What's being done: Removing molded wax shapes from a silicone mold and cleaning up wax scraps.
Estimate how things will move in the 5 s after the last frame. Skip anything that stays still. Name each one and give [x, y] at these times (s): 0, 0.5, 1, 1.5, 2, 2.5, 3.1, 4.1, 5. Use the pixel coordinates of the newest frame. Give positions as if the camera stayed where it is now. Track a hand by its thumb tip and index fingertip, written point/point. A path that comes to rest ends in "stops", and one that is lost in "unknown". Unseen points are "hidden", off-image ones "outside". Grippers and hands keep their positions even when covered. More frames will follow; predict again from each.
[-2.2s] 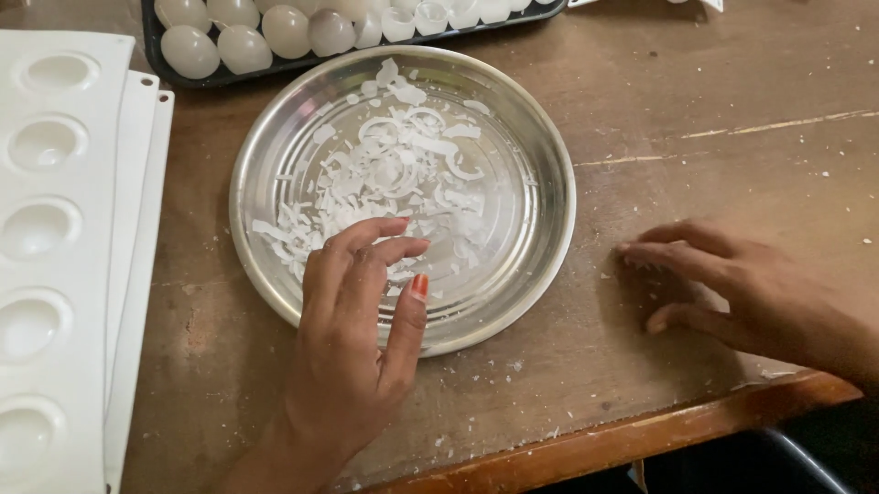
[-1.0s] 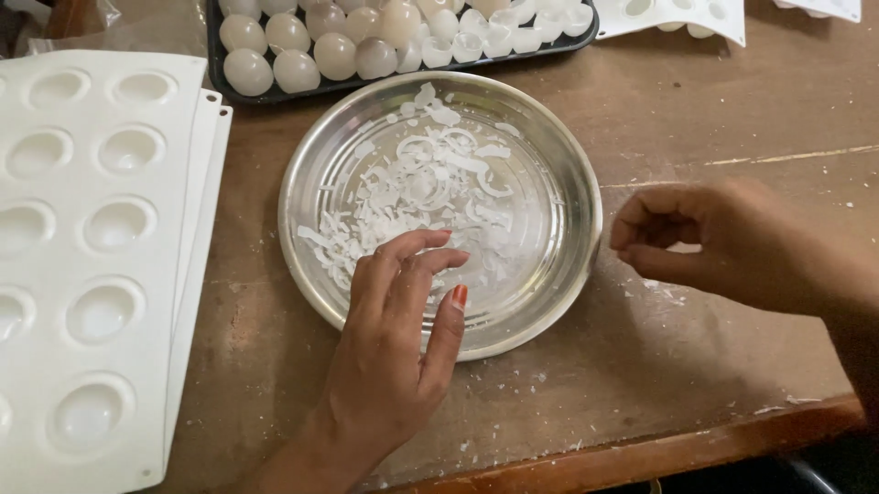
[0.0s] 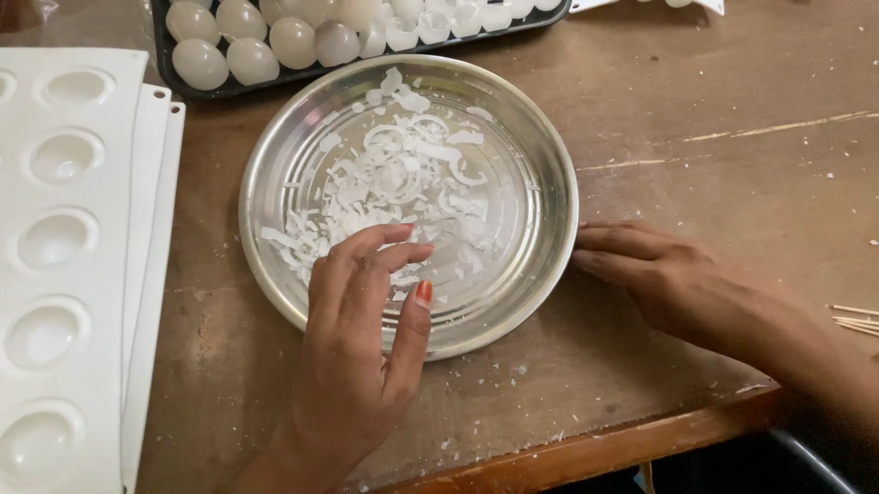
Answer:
round steel plate: [408, 207] [408, 207] [408, 207] [408, 207] [408, 207] [408, 207] [425, 217] [457, 224] [466, 225]
pile of white wax shavings: [389, 188] [389, 188] [389, 188] [389, 188] [389, 188] [389, 188] [389, 188] [425, 217] [419, 199]
left hand: [426, 292]/[424, 251] [428, 294]/[423, 254] [428, 293]/[423, 254] [433, 295]/[428, 255] [430, 297]/[424, 255] [430, 300]/[424, 254] [363, 263]/[348, 210] [304, 280]/[279, 190] [307, 270]/[278, 185]
right hand: [631, 277]/[572, 253] [681, 285]/[651, 258] [655, 263]/[641, 253] [611, 287]/[614, 255] [636, 278]/[616, 247] [535, 200]/[523, 182] [543, 211]/[558, 141] [459, 102]/[435, 109] [397, 295]/[383, 272]

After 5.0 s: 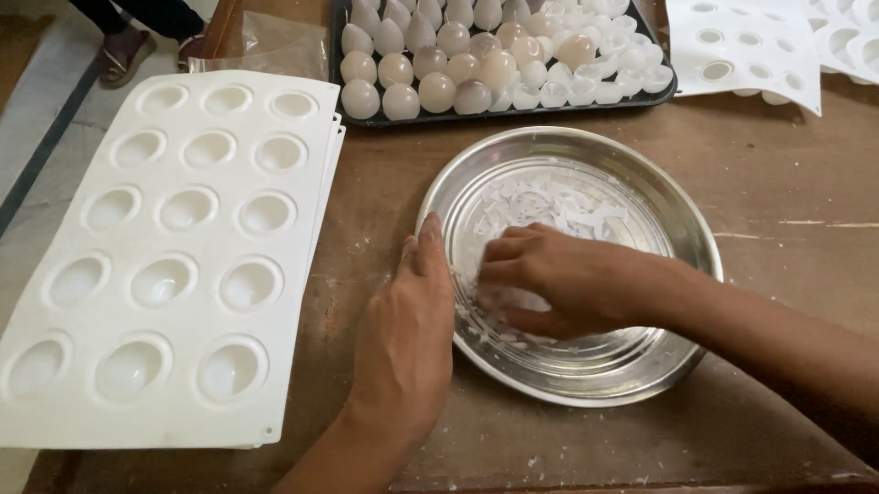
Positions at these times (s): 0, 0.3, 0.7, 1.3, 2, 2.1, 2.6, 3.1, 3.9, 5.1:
pile of white wax shavings: [547, 236] [545, 260] [550, 269] [548, 243] [543, 266] [543, 266] [541, 264] [545, 271] [542, 250] [546, 253]
right hand: [500, 320]/[486, 297] [586, 189]/[573, 188] [514, 185]/[487, 196] [494, 335]/[484, 316] [644, 224]/[615, 223] [655, 220]/[619, 190] [695, 263]/[651, 265] [620, 301]/[615, 280] [483, 305]/[461, 283] [542, 361]/[492, 348]

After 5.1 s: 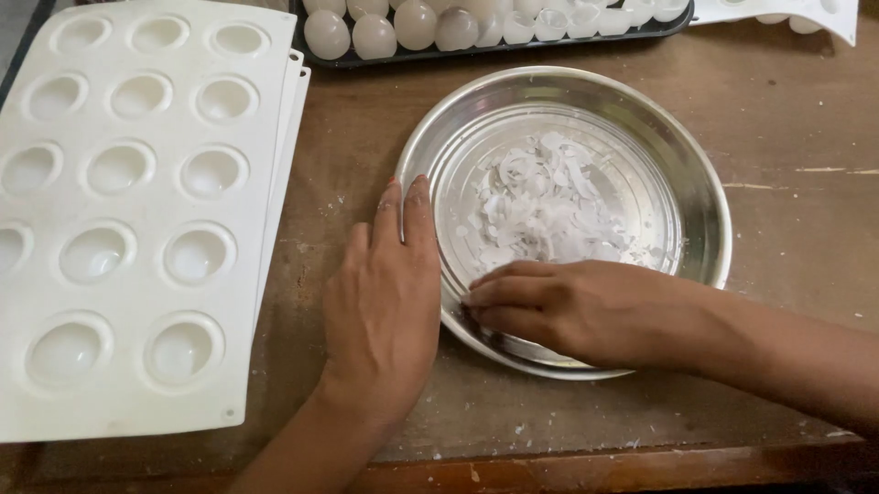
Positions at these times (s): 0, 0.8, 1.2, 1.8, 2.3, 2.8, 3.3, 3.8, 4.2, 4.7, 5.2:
round steel plate: [562, 222] [556, 226] [562, 226] [564, 229] [562, 230] [565, 235] [570, 229] [565, 239] [576, 242] [584, 233] [584, 233]
pile of white wax shavings: [538, 213] [540, 218] [548, 214] [544, 218] [545, 223] [548, 224] [550, 234] [551, 205] [565, 229] stops
left hand: [412, 255]/[404, 177] [410, 257]/[407, 175] [414, 261]/[407, 172] [411, 257]/[403, 170] [412, 259]/[402, 170] [414, 267]/[405, 171] [414, 249]/[404, 163] [419, 244]/[411, 182] [469, 233]/[448, 224] [549, 194]/[527, 148] [525, 196]/[511, 160]
right hand: [531, 329]/[479, 316] [628, 321]/[643, 250] [650, 176]/[637, 163] [579, 149]/[541, 137] [583, 106]/[543, 108] [567, 136]/[531, 112] [482, 173]/[469, 173] [480, 285]/[441, 246] [615, 233]/[609, 207] [644, 179]/[612, 146] [635, 206]/[595, 184]

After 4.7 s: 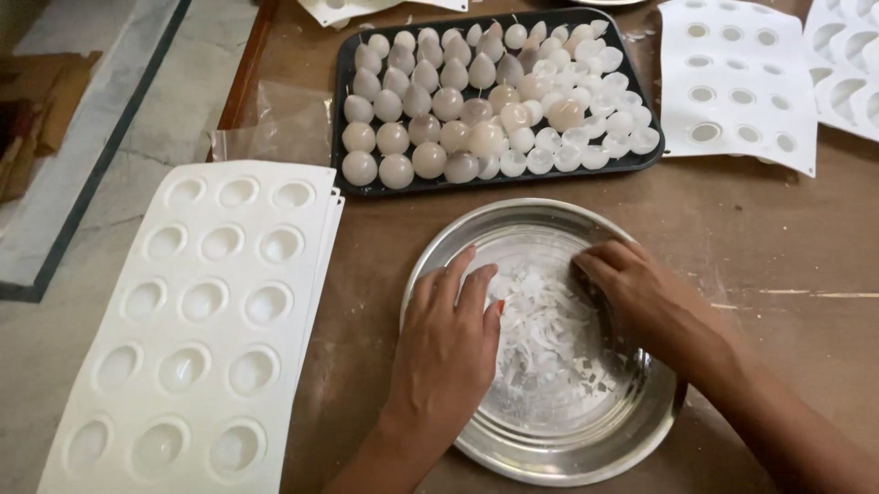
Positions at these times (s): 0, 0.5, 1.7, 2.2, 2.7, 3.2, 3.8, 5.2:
left hand: [502, 310]/[484, 269] [483, 309]/[475, 275] [480, 312]/[473, 271] [480, 312]/[477, 273] [478, 308]/[477, 275] [477, 316]/[473, 280] [522, 343]/[519, 312] [395, 281]/[387, 264]
right hand: [605, 285]/[575, 255] [599, 308]/[564, 285] [589, 280]/[538, 268] [575, 270]/[543, 261] [549, 259]/[552, 248] [586, 246]/[575, 265] [549, 316]/[525, 334] [602, 289]/[572, 304]

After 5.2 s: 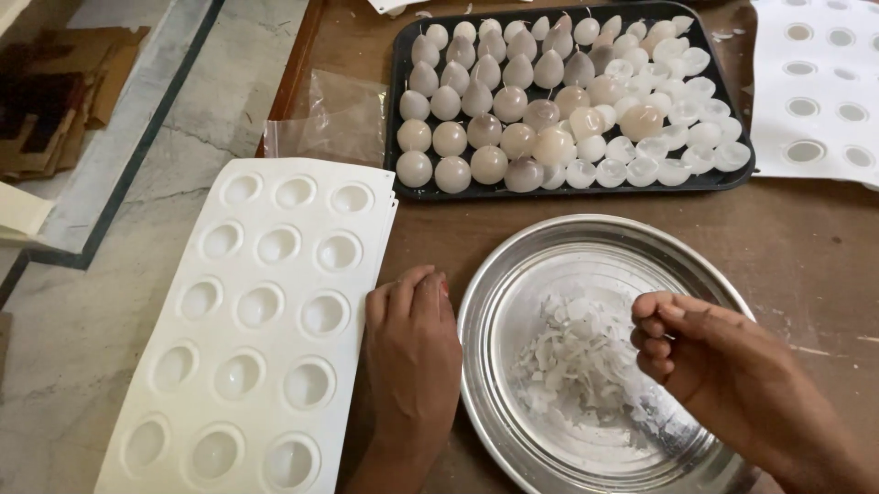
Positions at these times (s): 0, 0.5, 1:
left hand: [444, 292]/[435, 273] [441, 294]/[428, 251] [479, 304]/[463, 260]
right hand: [674, 307]/[636, 321] [718, 278]/[684, 294] [661, 303]/[651, 279]

